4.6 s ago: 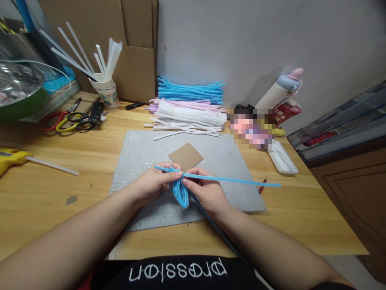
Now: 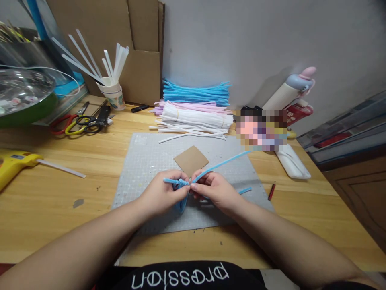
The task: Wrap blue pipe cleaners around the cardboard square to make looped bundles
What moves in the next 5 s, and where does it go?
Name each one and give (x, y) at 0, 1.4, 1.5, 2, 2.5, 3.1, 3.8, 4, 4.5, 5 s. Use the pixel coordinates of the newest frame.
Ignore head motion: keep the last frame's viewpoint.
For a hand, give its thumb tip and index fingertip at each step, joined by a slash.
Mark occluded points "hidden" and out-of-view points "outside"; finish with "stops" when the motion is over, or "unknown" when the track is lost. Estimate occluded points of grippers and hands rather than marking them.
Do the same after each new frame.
looped blue pipe cleaner bundle: (182, 193) (182, 193) (182, 192) (182, 193) (182, 194) (185, 194) (186, 183) (189, 187) (190, 193) (190, 196)
left hand: (189, 187)/(189, 189) (190, 188)/(189, 189) (190, 188)/(190, 189) (189, 188)/(190, 189) (191, 185)/(190, 187) (193, 183)/(191, 183) (194, 185)/(191, 188) (193, 181)/(190, 174) (190, 177)/(188, 172) (194, 182)/(187, 179)
right hand: (190, 186)/(193, 185) (190, 186)/(193, 185) (191, 185)/(193, 185) (189, 185)/(191, 185) (190, 183)/(192, 182) (191, 180)/(192, 180) (193, 177)/(196, 175) (193, 178)/(195, 178) stops

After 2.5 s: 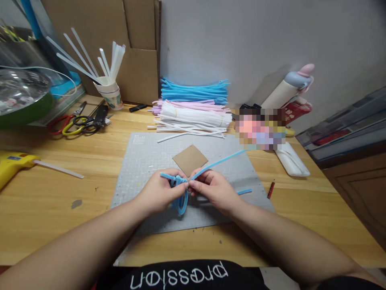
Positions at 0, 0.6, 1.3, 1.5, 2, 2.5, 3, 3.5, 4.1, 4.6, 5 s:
looped blue pipe cleaner bundle: (181, 193) (183, 193) (185, 182) (188, 187) (189, 192) (188, 196) (185, 198) (189, 196) (185, 198) (180, 187) (179, 184)
left hand: (190, 184)/(189, 186) (192, 182)/(189, 182) (193, 184)/(190, 187) (192, 180)/(189, 173) (189, 176)/(187, 171) (192, 181)/(186, 179) (191, 179)/(185, 180) (191, 180)/(187, 177) (195, 186)/(191, 185) (187, 174)/(182, 176) (184, 170)/(179, 173)
right hand: (188, 182)/(190, 181) (189, 179)/(191, 179) (191, 176)/(194, 174) (191, 178)/(193, 177) (190, 178)/(192, 178) (190, 180)/(192, 179) (184, 188)/(190, 183) (189, 181)/(194, 178) (187, 181)/(192, 179) (262, 134)/(259, 129) (256, 137)/(260, 128)

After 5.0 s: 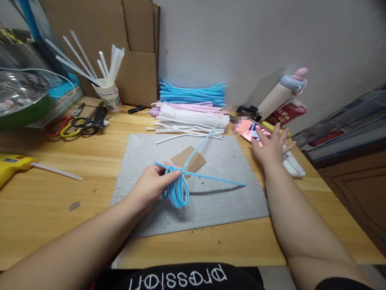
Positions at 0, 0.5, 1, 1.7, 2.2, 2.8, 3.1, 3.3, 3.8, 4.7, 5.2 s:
looped blue pipe cleaner bundle: (177, 185) (178, 187) (178, 187) (174, 175) (184, 177) (187, 176) (187, 180) (187, 180) (190, 184) stops
left hand: (183, 171)/(178, 174) (185, 173)/(180, 175) (185, 173)/(180, 175) (178, 167)/(175, 165) (184, 171)/(179, 164) (181, 167)/(182, 168) (180, 167)/(178, 167) (179, 167)/(177, 167) (184, 173)/(181, 171) (184, 172)/(180, 170) (186, 175)/(183, 175)
right hand: (253, 138)/(257, 129) (250, 141)/(254, 132) (254, 141)/(258, 129) (183, 192)/(184, 186) (183, 171)/(183, 167) (180, 175)/(178, 172) (185, 169)/(178, 173) (186, 168)/(182, 172) (186, 170)/(188, 172) (184, 172)/(186, 171) (183, 172)/(187, 170)

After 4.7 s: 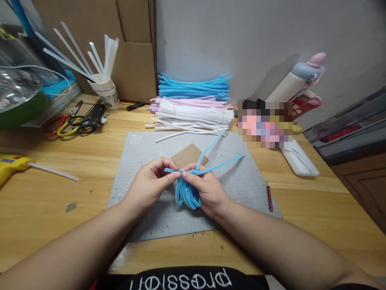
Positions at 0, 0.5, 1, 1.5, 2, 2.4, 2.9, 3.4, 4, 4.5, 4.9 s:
right hand: (183, 173)/(185, 172) (182, 173)/(186, 171) (183, 173)/(186, 170) (184, 173)/(187, 171) (183, 174)/(186, 173) (180, 180)/(184, 171) (180, 179)/(181, 178) (182, 175)/(181, 175) (179, 178)/(179, 174) (178, 179)/(181, 179) (179, 178)/(183, 172)

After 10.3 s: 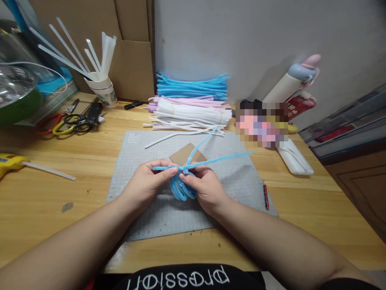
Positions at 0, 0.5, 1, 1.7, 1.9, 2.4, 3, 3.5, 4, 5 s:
looped blue pipe cleaner bundle: (183, 182) (181, 184) (181, 185) (181, 184) (181, 185) (180, 183) (180, 184) (181, 186) (179, 185) (180, 193)
left hand: (179, 170)/(178, 170) (179, 170)/(176, 169) (179, 170)/(176, 171) (178, 169)/(176, 170) (179, 171)/(176, 171) (178, 170)/(176, 170) (179, 170)/(176, 169) (180, 172)/(177, 171) (177, 167)/(175, 166) (181, 178)/(175, 175)
right hand: (178, 178)/(179, 172) (180, 176)/(180, 171) (182, 172)/(184, 172) (184, 170)/(187, 166) (183, 172)/(186, 168) (180, 176)/(185, 168) (179, 176)/(179, 171) (180, 175)/(180, 174) (194, 168)/(193, 156) (181, 177)/(186, 177)

